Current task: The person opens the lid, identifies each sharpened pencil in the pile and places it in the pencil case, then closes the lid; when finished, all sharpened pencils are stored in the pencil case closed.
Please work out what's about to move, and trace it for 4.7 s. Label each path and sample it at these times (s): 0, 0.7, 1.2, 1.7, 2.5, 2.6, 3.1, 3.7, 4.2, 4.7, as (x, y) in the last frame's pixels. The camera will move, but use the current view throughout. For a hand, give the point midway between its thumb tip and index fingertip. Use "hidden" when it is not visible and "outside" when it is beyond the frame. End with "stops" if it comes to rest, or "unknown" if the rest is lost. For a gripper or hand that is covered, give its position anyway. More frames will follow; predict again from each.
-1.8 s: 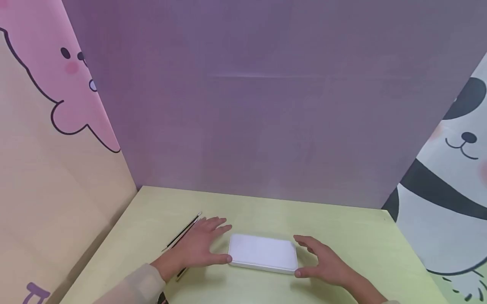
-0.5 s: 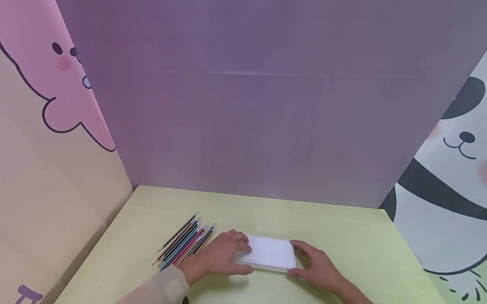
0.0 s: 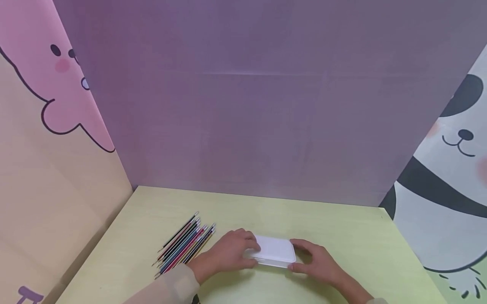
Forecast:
white plastic pencil case: (265, 251) (268, 251) (271, 250) (261, 250) (261, 248) (261, 247) (261, 244) stops
left hand: (266, 252) (263, 253) (266, 251) (250, 244) (242, 224) (243, 221) (243, 211) (244, 208) (237, 209) (203, 223)

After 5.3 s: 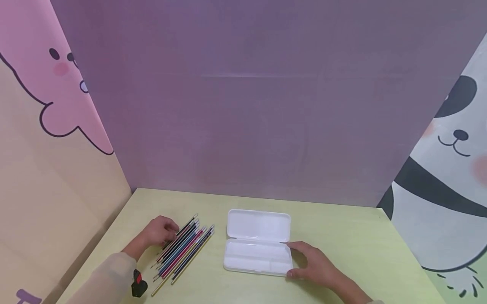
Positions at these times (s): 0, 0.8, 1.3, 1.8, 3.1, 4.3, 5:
black striped pencil: (179, 233) (179, 233) (178, 231) (196, 228) (258, 248) (258, 256) (256, 255)
left hand: (189, 230) (188, 232) (187, 229) (206, 224) (262, 244) (261, 250) (254, 244)

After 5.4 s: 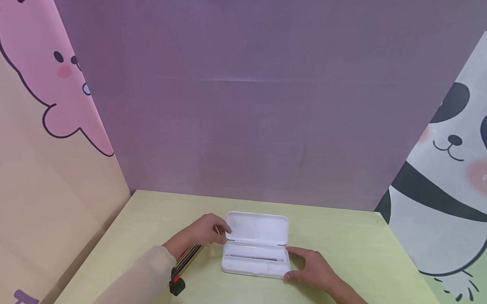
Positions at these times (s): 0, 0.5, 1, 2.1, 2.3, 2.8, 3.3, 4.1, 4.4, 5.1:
red pencil: (173, 245) (173, 245) (173, 245) (176, 239) (176, 238) (177, 234) (204, 227) (255, 239) (258, 246) (258, 255)
left hand: (237, 234) (207, 225) (194, 228) (190, 233) (190, 233) (193, 226) (220, 223) (267, 235) (270, 243) (268, 250)

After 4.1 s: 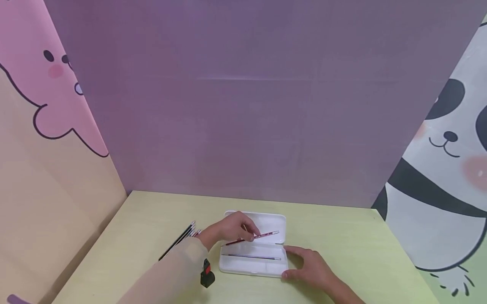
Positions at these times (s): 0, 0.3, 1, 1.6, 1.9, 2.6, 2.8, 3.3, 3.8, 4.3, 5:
red pencil: (253, 238) (256, 245) (256, 254) stops
dark blue striped pencil: (176, 241) (176, 241) (176, 241) (176, 241) (176, 241) (176, 241) (176, 241) (176, 241) (176, 241) (174, 242) (180, 230)
left hand: (264, 234) (268, 242) (266, 249) (263, 248) (257, 244) (204, 226) (191, 230) (185, 237) (184, 241) (184, 239) (189, 230)

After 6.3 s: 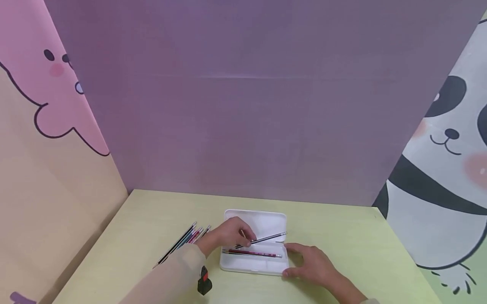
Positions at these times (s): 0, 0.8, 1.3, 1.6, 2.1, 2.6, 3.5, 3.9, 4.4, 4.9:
dark blue striped pencil: (258, 241) (254, 252) stops
left hand: (261, 240) (255, 246) (253, 245) (253, 246) (251, 243) (226, 224) (193, 232) stops

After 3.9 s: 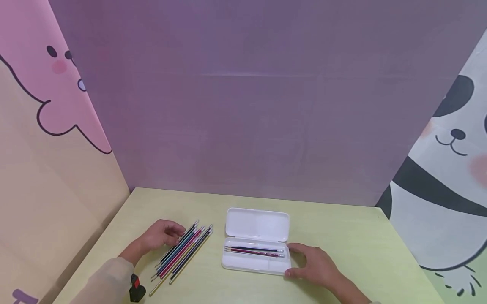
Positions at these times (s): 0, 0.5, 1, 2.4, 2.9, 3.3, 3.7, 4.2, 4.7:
black striped pencil: (178, 242) (178, 240) (178, 238) (236, 227) (261, 238) (259, 246) stops
left hand: (194, 233) (194, 232) (193, 232) (245, 224) (267, 235) (268, 243) (266, 246) (264, 247) (261, 247)

